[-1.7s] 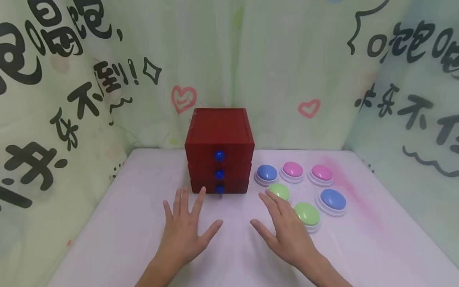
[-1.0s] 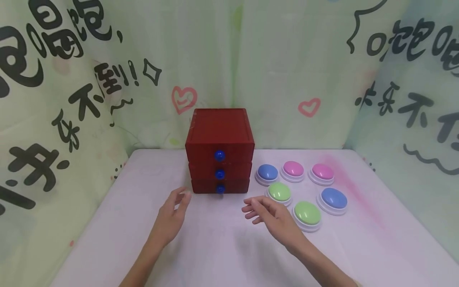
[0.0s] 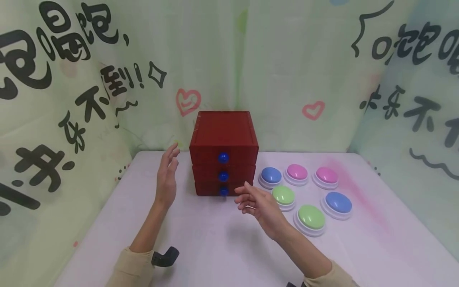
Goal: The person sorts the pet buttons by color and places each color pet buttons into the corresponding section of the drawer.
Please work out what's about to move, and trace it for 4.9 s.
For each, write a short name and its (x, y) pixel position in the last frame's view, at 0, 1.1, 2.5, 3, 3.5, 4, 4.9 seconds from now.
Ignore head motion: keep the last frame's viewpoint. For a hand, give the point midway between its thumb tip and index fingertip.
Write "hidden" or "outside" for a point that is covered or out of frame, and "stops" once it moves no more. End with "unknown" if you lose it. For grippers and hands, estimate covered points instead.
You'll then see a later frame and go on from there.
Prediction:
red drawer with blue knob: (224, 156) (224, 156) (224, 156) (224, 158) (224, 160) (224, 163) (222, 169)
left hand: (184, 151) (196, 142) stops
right hand: (245, 186) (235, 170) (228, 160) (228, 162) (229, 167) (228, 172) (227, 181)

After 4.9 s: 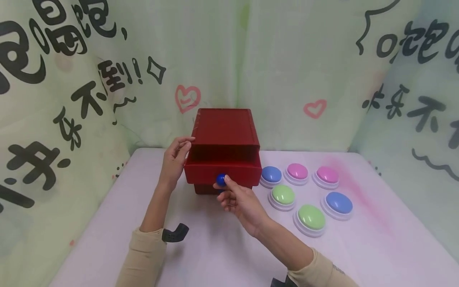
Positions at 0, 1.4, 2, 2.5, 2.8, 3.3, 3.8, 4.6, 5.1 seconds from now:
right hand: (227, 181) (225, 191) (221, 198) (220, 205) (225, 206) (248, 194) (286, 168) (304, 141) (291, 143)

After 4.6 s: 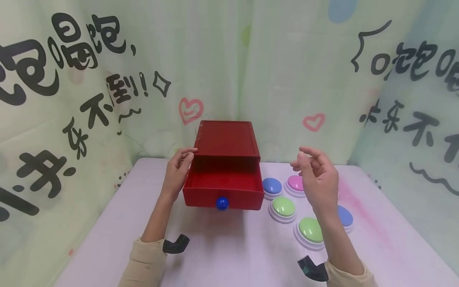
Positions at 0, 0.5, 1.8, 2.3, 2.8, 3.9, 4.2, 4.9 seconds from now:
right hand: (303, 151) (290, 153) (284, 185) (283, 194) (282, 201) (285, 205) stops

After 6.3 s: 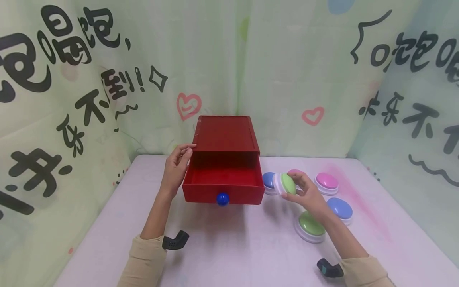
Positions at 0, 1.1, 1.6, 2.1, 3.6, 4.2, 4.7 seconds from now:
green pet button: (285, 184) (290, 175) (292, 168) (291, 165) (266, 160) (249, 157) (237, 155)
right hand: (290, 182) (294, 173) (297, 168) (296, 166) (273, 160) (255, 158) (243, 152)

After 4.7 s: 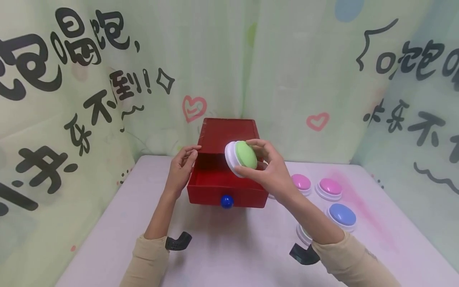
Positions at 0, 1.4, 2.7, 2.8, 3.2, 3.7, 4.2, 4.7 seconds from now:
green pet button: (242, 158) (216, 172) (211, 180) stops
right hand: (248, 155) (220, 170) (230, 171) (233, 170) (250, 164) (282, 157) (288, 168) (284, 179)

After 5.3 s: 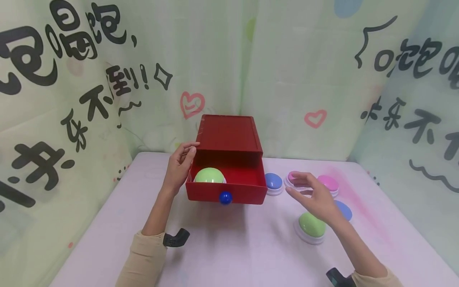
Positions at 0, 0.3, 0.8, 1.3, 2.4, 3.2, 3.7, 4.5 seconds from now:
green pet button: (311, 226) (311, 226) (311, 226) (311, 226) (311, 226) (314, 226) (314, 219) (326, 188)
right hand: (294, 182) (299, 187) (301, 196) (302, 210) (306, 222) (307, 224) (309, 213) (320, 182)

